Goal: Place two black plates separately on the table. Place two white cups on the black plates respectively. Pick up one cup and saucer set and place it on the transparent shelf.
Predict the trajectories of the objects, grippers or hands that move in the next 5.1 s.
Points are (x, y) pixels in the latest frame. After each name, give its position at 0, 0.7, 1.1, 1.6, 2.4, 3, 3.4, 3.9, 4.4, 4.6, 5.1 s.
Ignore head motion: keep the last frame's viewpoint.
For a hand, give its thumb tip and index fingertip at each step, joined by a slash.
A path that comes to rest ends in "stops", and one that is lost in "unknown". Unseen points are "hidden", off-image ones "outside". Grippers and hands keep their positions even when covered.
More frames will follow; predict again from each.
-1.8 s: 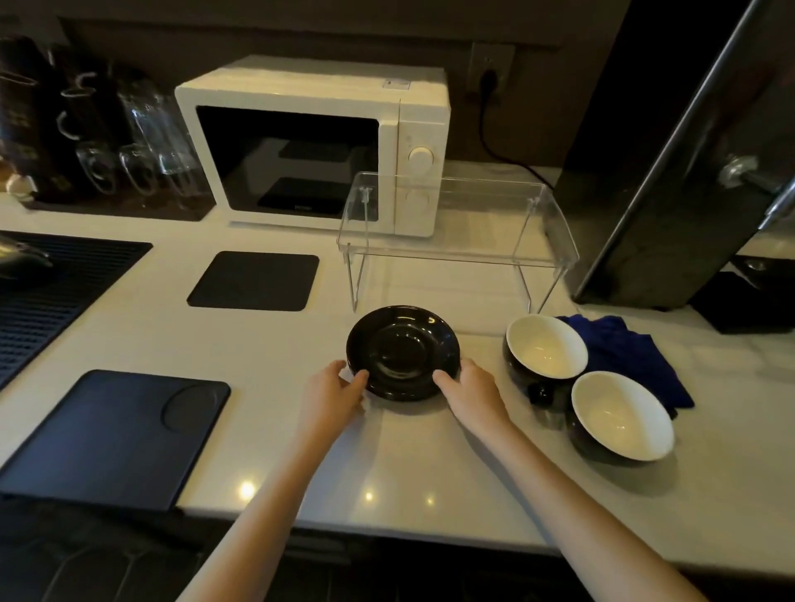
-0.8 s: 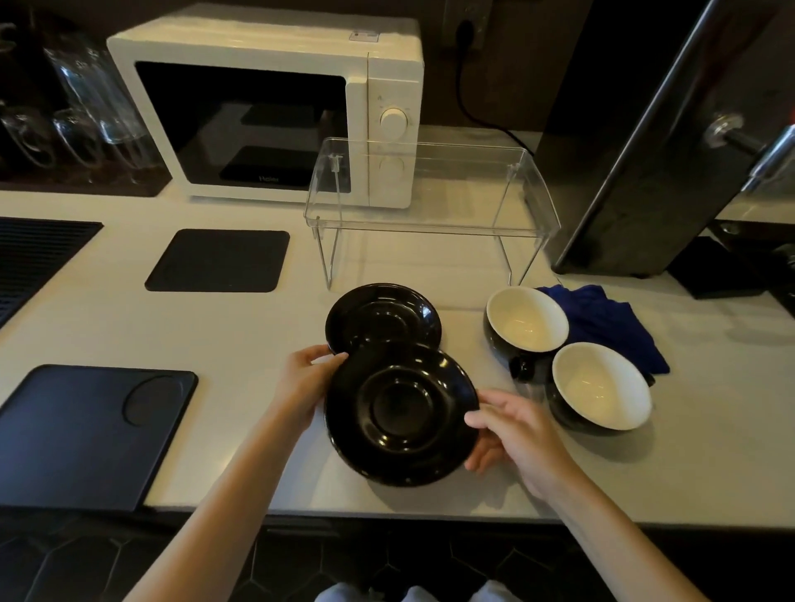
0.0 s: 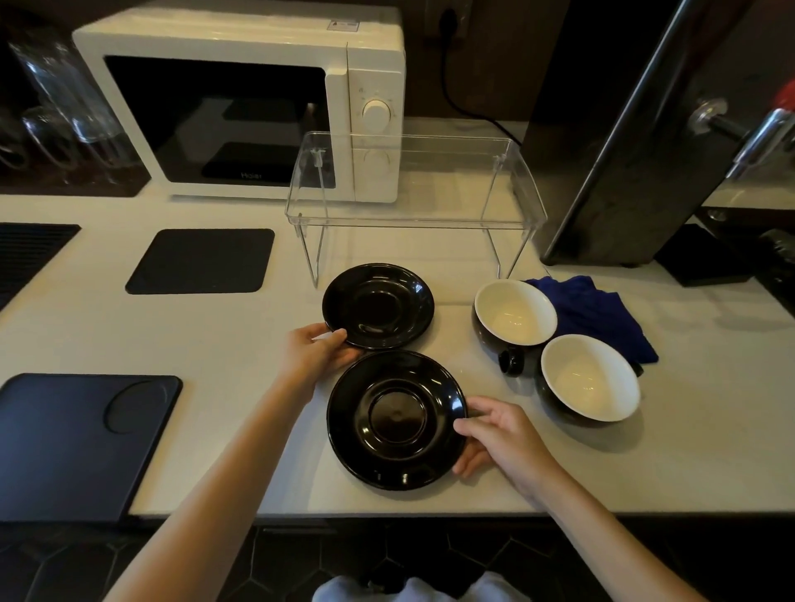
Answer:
black saucer: (397, 418) (396, 421) (396, 421) (396, 421) (396, 421) (396, 421) (396, 421) (396, 421) (398, 425) (404, 426) (423, 295)
black cup with white inside: (513, 319) (513, 319) (517, 317) (515, 306) (377, 289) stops
black cup with white inside: (588, 381) (588, 381) (582, 381) (574, 380) (411, 392) (403, 407) (401, 407) (402, 404) (405, 406) (415, 401) (437, 260)
left hand: (345, 333)/(344, 328) (478, 331)/(478, 342) (523, 356)/(532, 376) (494, 334)/(501, 359) (360, 315)/(370, 338) (368, 314)/(379, 334) (362, 314)/(374, 337) (319, 400)/(323, 392) (340, 445)/(349, 432) (346, 439)/(354, 430) (357, 296)/(363, 292)
right hand: (455, 425)/(437, 413) (557, 367)/(549, 353) (621, 366)/(623, 354) (609, 366)/(616, 361) (442, 357)/(448, 352) (431, 374)/(437, 358) (430, 372)/(434, 357) (476, 400)/(469, 390) (460, 437)/(456, 425) (471, 437)/(467, 424) (500, 301)/(494, 292)

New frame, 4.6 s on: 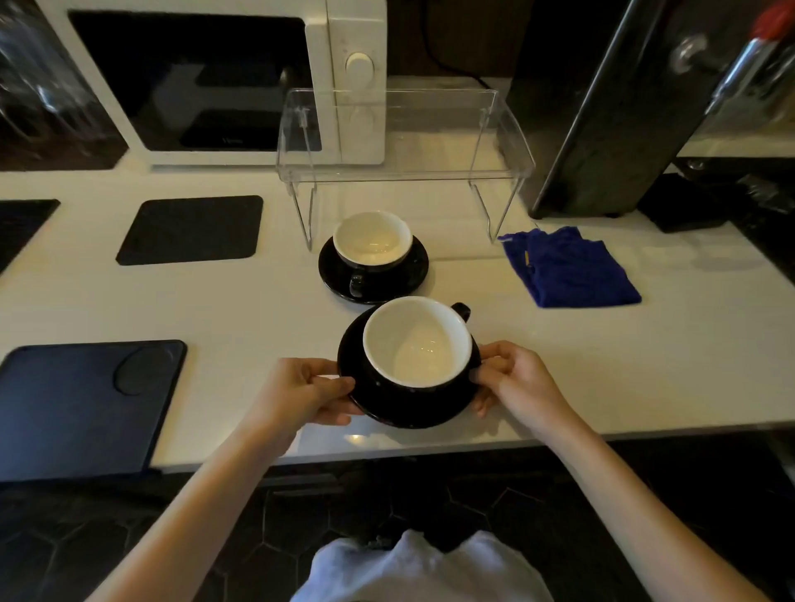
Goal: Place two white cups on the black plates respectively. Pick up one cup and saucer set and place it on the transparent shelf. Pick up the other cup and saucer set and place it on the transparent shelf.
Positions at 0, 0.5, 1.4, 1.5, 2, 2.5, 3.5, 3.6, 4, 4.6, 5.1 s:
black saucer: (407, 367) (421, 237) (458, 127) (458, 134) (458, 136) (456, 136) (456, 123) stops
black cup with white inside: (416, 345) (432, 203) (464, 102) (463, 110) (465, 109) (464, 107) (463, 90) stops
left hand: (353, 382)/(361, 373) (357, 241)/(362, 236) (413, 134)/(415, 139) (413, 141)/(415, 146) (418, 130)/(399, 122) (467, 156)/(429, 105) (463, 143)/(425, 114) (459, 142)/(424, 104) (373, 187)/(371, 187) (326, 276)/(333, 290) (314, 276)/(321, 281)
right hand: (471, 375)/(466, 365) (494, 240)/(488, 233) (509, 128)/(505, 124) (508, 134)/(503, 132) (527, 115)/(531, 106) (521, 144)/(502, 167) (520, 148)/(503, 166) (517, 147)/(507, 155) (478, 189)/(476, 171) (415, 270)/(417, 265) (426, 272)/(421, 262)

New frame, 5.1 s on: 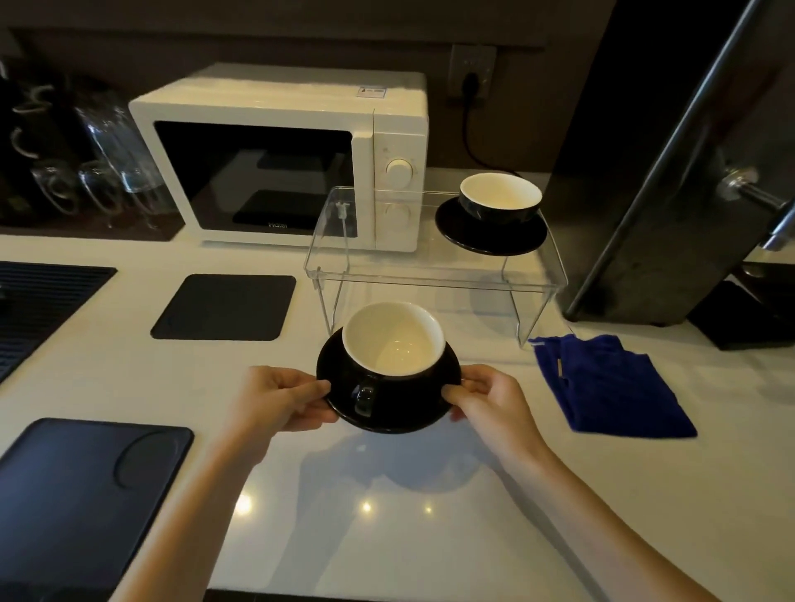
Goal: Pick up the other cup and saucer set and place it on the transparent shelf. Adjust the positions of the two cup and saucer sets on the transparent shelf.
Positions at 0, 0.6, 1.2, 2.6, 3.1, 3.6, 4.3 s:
black saucer: (389, 377) (374, 233) (378, 238) (375, 217) stops
black cup with white inside: (393, 349) (377, 198) (377, 210) (376, 192) stops
left hand: (327, 384)/(333, 391) (313, 241)/(318, 245) (327, 243)/(328, 248) (309, 266)/(334, 273) stops
right hand: (445, 389)/(441, 377) (433, 233)/(427, 230) (426, 236)/(424, 244) (382, 244)/(396, 230) (359, 236)/(387, 237) (392, 244)/(405, 243) (373, 241)/(391, 234)

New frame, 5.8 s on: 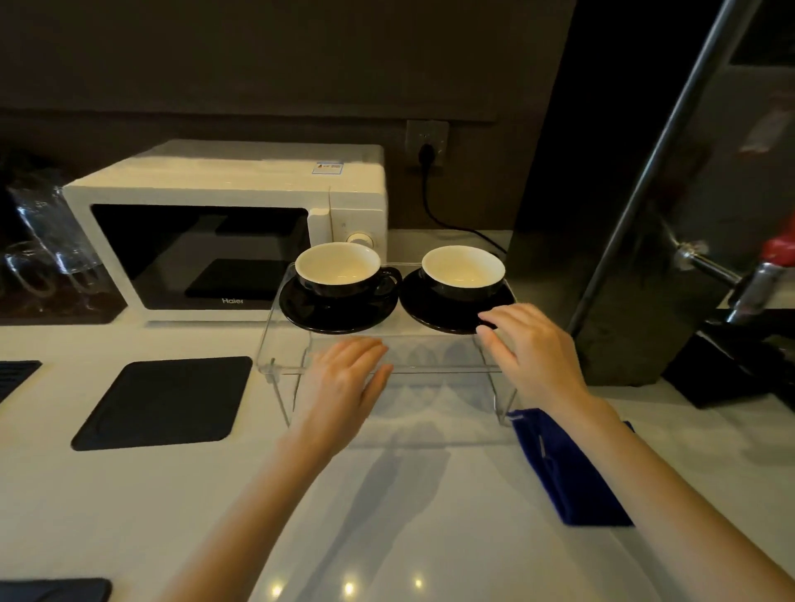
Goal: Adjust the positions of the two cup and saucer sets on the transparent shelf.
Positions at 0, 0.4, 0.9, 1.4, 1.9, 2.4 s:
left hand: (390, 364)/(384, 352) (409, 362)/(397, 357) (412, 361)/(399, 357) (413, 362)/(399, 360) (381, 344)/(373, 322) (376, 348)/(366, 313)
right hand: (481, 328)/(480, 314) (484, 331)/(490, 317) (487, 324)/(488, 315) (476, 332)/(482, 322) (476, 329)/(485, 315) (490, 325)/(491, 299)

